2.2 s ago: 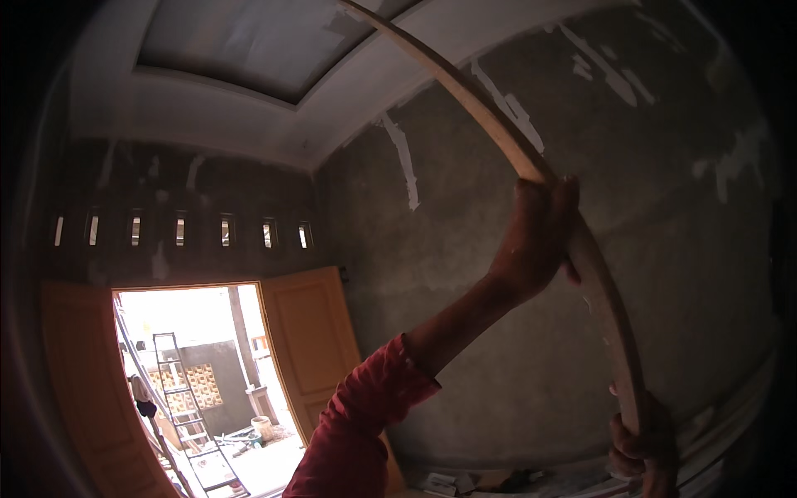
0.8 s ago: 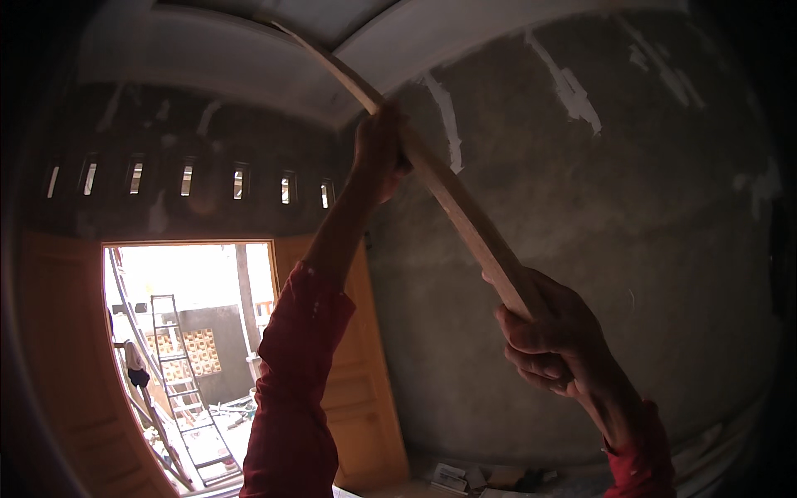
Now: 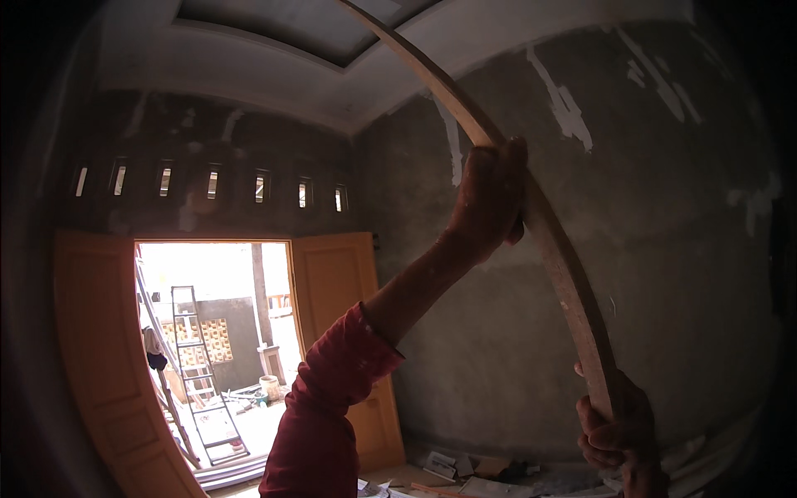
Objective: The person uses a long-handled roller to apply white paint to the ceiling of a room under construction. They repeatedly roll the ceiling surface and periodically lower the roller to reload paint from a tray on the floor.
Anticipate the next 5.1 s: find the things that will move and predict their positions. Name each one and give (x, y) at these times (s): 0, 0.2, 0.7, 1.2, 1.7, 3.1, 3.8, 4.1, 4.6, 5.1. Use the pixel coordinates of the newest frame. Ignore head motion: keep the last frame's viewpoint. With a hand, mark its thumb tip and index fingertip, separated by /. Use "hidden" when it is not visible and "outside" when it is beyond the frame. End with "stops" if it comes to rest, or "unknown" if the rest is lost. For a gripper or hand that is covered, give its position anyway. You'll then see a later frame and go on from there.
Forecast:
paint roller on a long wooden pole: (471, 118) (432, 112) (334, 133) (349, 116) (626, 14) (341, 99) (394, 128) (446, 136) (403, 136) (416, 158)
left hand: (518, 139)/(512, 167) (479, 131)/(482, 154) (371, 141)/(382, 150) (392, 138)/(404, 149) (697, 56)/(678, 112) (367, 105)/(384, 129) (421, 144)/(431, 159) (471, 155)/(477, 167) (415, 143)/(428, 159) (433, 161)/(442, 174)
right hand: (590, 440)/(582, 365) (557, 427)/(549, 354) (421, 326)/(420, 290) (467, 425)/(463, 357) unknown

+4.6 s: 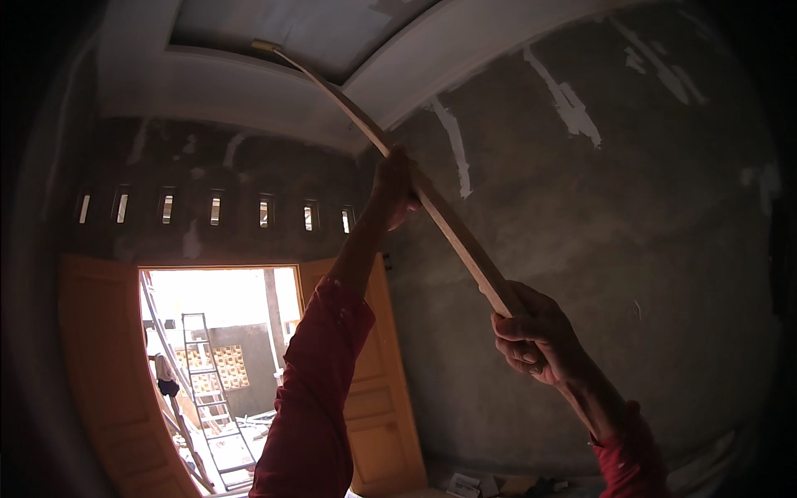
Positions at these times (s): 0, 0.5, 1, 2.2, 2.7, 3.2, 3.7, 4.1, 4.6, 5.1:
paint roller on a long wooden pole: (376, 134) (397, 160) (408, 154) (660, 117) (584, 118) (412, 111) (334, 142) (331, 120) hidden hidden
left hand: (399, 145)/(416, 163) (422, 165)/(435, 179) (424, 160)/(441, 178) (711, 155)/(695, 187) (631, 169)/(623, 188) (442, 148)/(453, 172) (348, 159)/(370, 177) (350, 150)/(378, 175) unknown
right hand: (503, 328)/(488, 302) (506, 345)/(497, 317) (521, 365)/(510, 327) (716, 432)/(704, 389) (651, 472)/(647, 416) (550, 474)/(541, 399) (444, 406)/(430, 346) (458, 472)/(464, 403) unknown

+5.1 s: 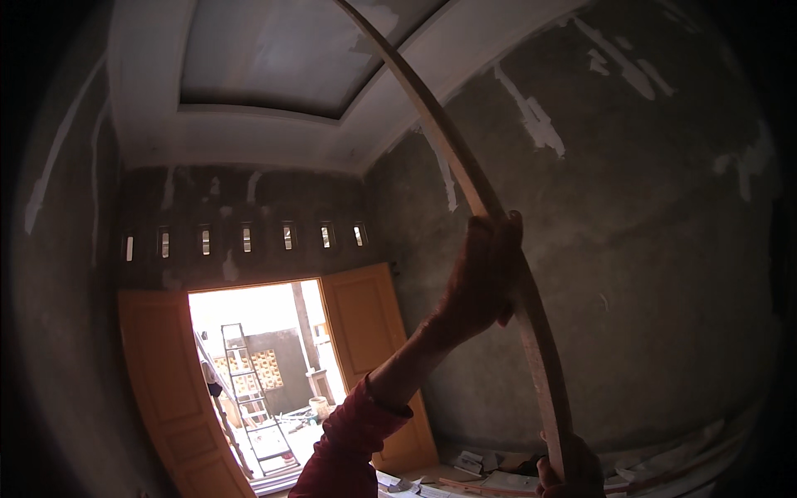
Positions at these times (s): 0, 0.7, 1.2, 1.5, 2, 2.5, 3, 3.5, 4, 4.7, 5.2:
paint roller on a long wooden pole: (473, 182) (483, 189) (445, 192) (405, 193) (362, 201) (348, 214) (426, 211) (554, 175) (613, 170) (595, 175) (534, 187)
left hand: (513, 220)/(511, 236) (525, 236)/(519, 248) (474, 220)/(484, 238) (433, 210)/(449, 226) (379, 208)/(394, 216) (356, 213)/(370, 221) (436, 214)/(447, 224) (569, 185)/(568, 200) (636, 186)/(629, 200) (616, 189)/(614, 203) (549, 192)/(551, 204)
right hand: (544, 476)/(546, 435) (533, 478)/(539, 451) (521, 463)/(529, 427) (504, 442)/(508, 395) (448, 378)/(445, 341) (412, 331)/(406, 307) (500, 345)/(493, 317) (631, 324)/(615, 303) (674, 329)/(659, 308) (658, 331)/(647, 309) (606, 319)/(595, 297)

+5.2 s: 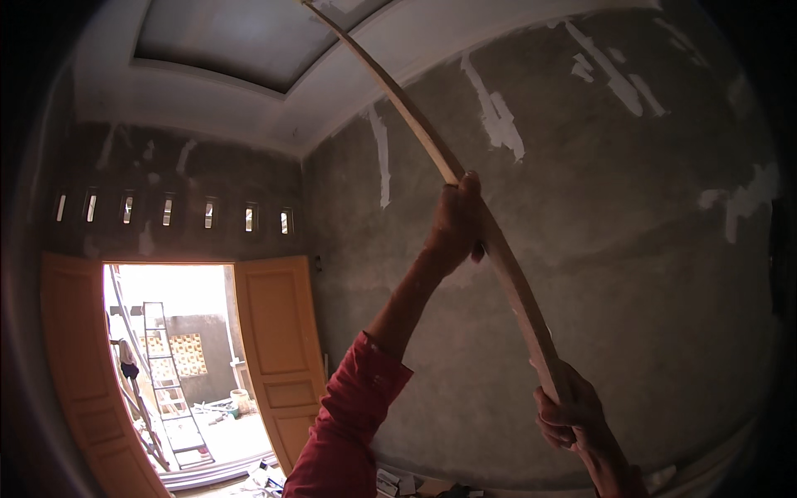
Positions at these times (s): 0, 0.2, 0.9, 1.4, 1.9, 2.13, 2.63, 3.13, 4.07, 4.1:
paint roller on a long wooden pole: (441, 157) (405, 170) (356, 184) (491, 178) (631, 167) (651, 170) (626, 172) (572, 177) (468, 193) (468, 198)
left hand: (471, 171)/(477, 196) (429, 180)/(436, 199) (368, 184)/(378, 197) (504, 187)/(500, 204) (649, 185)/(636, 204) (674, 190)/(661, 208) (647, 190)/(633, 207) (588, 191)/(578, 208) (470, 200)/(476, 214) (473, 206)/(479, 220)
right hand: (545, 417)/(533, 367) (500, 388)/(493, 344) (428, 326)/(422, 300) (563, 356)/(546, 326) (680, 350)/(659, 325) (694, 350)/(675, 327) (669, 359)/(653, 331) (624, 363)/(611, 331) (540, 330)/(529, 305) (542, 341)/(532, 317)

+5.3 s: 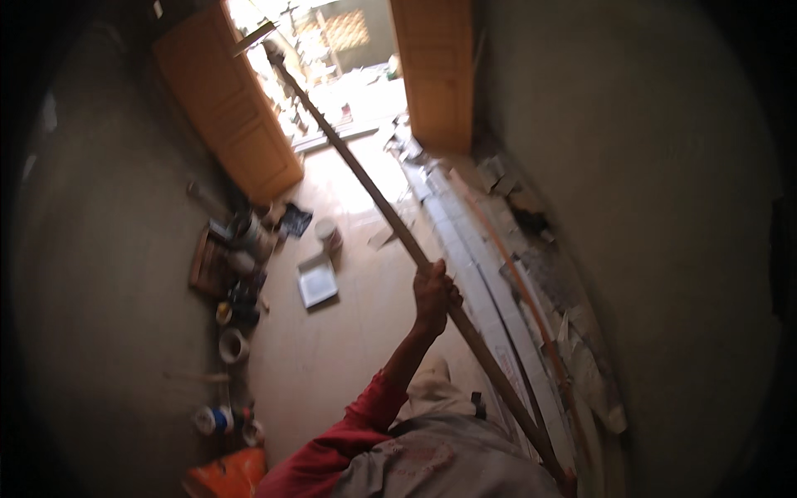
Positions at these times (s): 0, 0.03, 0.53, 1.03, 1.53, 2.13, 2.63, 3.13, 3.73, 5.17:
paint roller on a long wooden pole: (405, 237) (402, 240) (370, 325) (358, 389) (381, 440) (368, 426) (342, 395) (324, 379) (321, 392) (332, 420)
left hand: (440, 259)/(438, 272) (437, 269)/(436, 280) (391, 347)/(391, 356) (383, 403)/(384, 409) (410, 463)/(410, 466) (397, 449)/(396, 453) (368, 418)/(369, 421) (349, 401)/(348, 403) (349, 405)/(348, 408) (360, 433)/(360, 438)
right hand: (551, 476)/(558, 468) (551, 482)/(559, 474) outside outside unknown

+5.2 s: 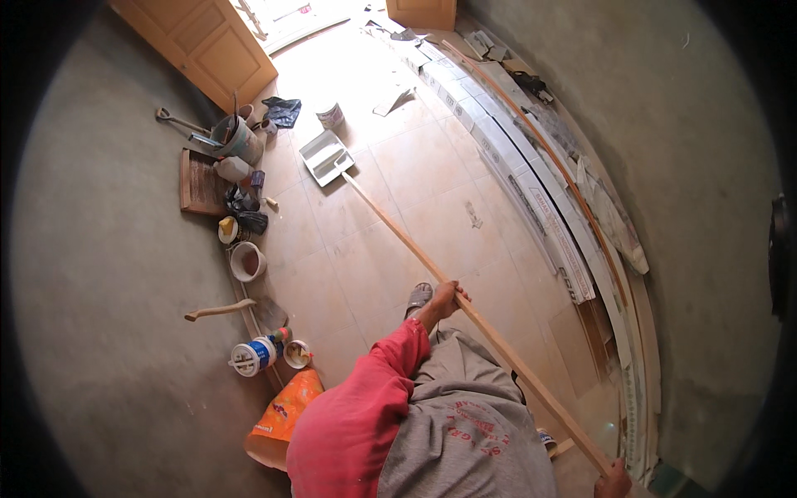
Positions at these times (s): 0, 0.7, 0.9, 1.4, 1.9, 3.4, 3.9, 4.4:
paint roller on a long wooden pole: (432, 268) (432, 271) (399, 241) (422, 178) (448, 107) hidden hidden hidden
left hand: (457, 280)/(458, 284) (486, 275)/(490, 283) (491, 257)/(497, 264) (483, 246)/(490, 250) (502, 167)/(512, 171) unknown
right hand: (603, 474)/(611, 467) (599, 460)/(610, 454) (594, 446)/(605, 440) unknown

